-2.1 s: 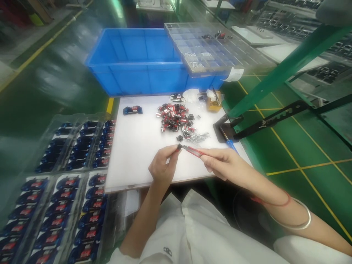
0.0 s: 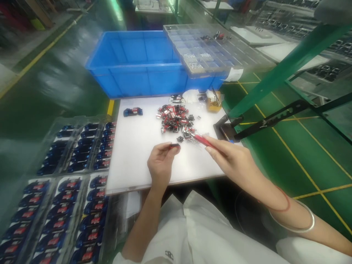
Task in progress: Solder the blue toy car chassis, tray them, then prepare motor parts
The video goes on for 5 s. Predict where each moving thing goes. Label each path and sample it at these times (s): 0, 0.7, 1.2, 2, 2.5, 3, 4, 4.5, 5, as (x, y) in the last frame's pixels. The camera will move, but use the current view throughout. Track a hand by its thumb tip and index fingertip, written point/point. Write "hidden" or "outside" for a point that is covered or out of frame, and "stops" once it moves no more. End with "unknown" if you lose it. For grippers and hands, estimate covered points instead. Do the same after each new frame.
red utility knife: (203, 141) (197, 105) (192, 98) (196, 101) stops
small black and red plastic part: (175, 145) (165, 146) (154, 146) (183, 172) (193, 166) (196, 162) (200, 159) (198, 160) (201, 160)
small silver motor part: hidden (170, 157) (171, 157) (171, 157) (171, 156) (182, 160) (196, 162) stops
left hand: (176, 148)/(171, 145) (166, 147)/(161, 142) (154, 148)/(151, 144) (185, 173)/(184, 175) (175, 160)/(175, 152) (187, 163)/(181, 154) (201, 169)/(197, 157) (199, 169)/(193, 154) (200, 170)/(194, 157)
right hand: (209, 149)/(200, 139) (198, 111)/(195, 107) (193, 99)/(196, 98) (190, 177)/(181, 171) (196, 169)/(193, 165) (198, 162)/(195, 161) (202, 160)/(199, 158) stops

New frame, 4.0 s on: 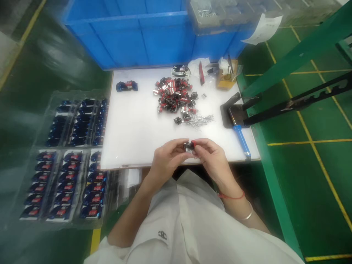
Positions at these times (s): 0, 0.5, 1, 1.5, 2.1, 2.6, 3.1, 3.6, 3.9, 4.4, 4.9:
left hand: (192, 155)/(190, 142) (190, 155)/(186, 138) (191, 156)/(187, 141) (194, 154)/(188, 142) (194, 151)/(188, 142) (192, 151)/(189, 143) (190, 148)/(186, 142) (190, 150)/(187, 144) (187, 152)/(190, 147) (187, 150)/(188, 145) (186, 146)/(186, 142)

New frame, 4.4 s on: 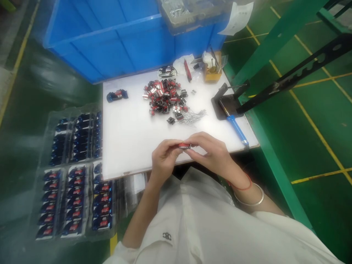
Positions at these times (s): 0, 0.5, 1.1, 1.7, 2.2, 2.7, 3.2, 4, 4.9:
left hand: (181, 149)/(182, 144) (180, 146)/(180, 141) (182, 147)/(181, 143) (183, 149)/(182, 144) (185, 149)/(186, 146) (186, 150)/(189, 149) (183, 151)/(185, 149) (183, 149)/(180, 147) (179, 146)/(180, 145)
right hand: (188, 148)/(184, 146) (183, 146)/(182, 142) (183, 147)/(181, 146) (186, 152)/(182, 146) (189, 151)/(185, 146) (191, 152)/(187, 147) (187, 155)/(184, 149) (178, 147)/(176, 147) (178, 145)/(176, 148)

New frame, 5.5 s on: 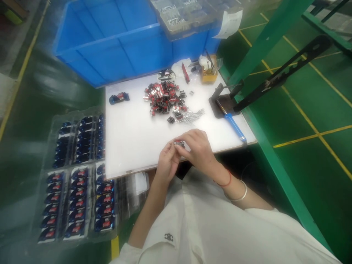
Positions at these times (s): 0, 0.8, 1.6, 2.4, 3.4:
small black and red plastic part: (178, 143) (177, 144) (175, 149) (173, 149) (187, 147)
small silver motor part: (183, 144) (179, 143) (180, 148) (177, 148) (185, 144)
left hand: (176, 143)/(179, 141) (178, 151)/(168, 138) (177, 154)/(166, 142) (176, 153)/(168, 141) (185, 148)/(177, 131)
right hand: (177, 143)/(177, 143) (187, 150)/(175, 149) (189, 154)/(173, 155) (188, 154)/(177, 147) (188, 146)/(190, 141)

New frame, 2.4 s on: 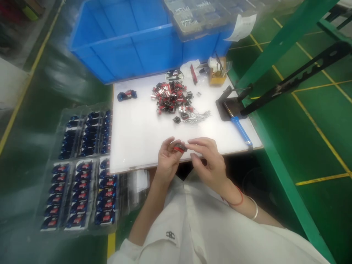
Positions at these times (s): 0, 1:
small black and red plastic part: (178, 148) (192, 146)
small silver motor part: (182, 147) (191, 144)
left hand: (182, 152)/(174, 140) (190, 147)/(184, 130)
right hand: (194, 153)/(184, 146) (194, 146)/(195, 141)

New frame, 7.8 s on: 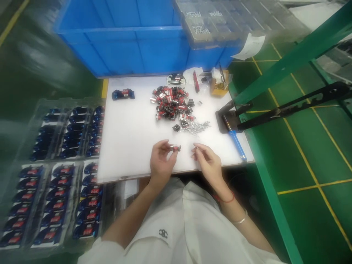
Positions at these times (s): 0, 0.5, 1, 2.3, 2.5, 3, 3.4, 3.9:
small clear plastic bag: (195, 155) (195, 152) (198, 151) (193, 165) (193, 164) (199, 161) (206, 162) (201, 154)
left hand: (177, 151)/(168, 142) (177, 149)/(175, 144) (173, 144)/(173, 141) (189, 169)/(191, 165) (188, 167)/(190, 164) (191, 164)/(193, 159) (198, 163)/(201, 158) (191, 158)/(194, 154)
right hand: (196, 151)/(193, 146) (196, 148)/(194, 144) (199, 146)/(196, 143) (199, 156)/(197, 158) (199, 156)/(197, 159) (210, 155)/(207, 155) (215, 157)/(212, 157) (214, 145)/(211, 149)

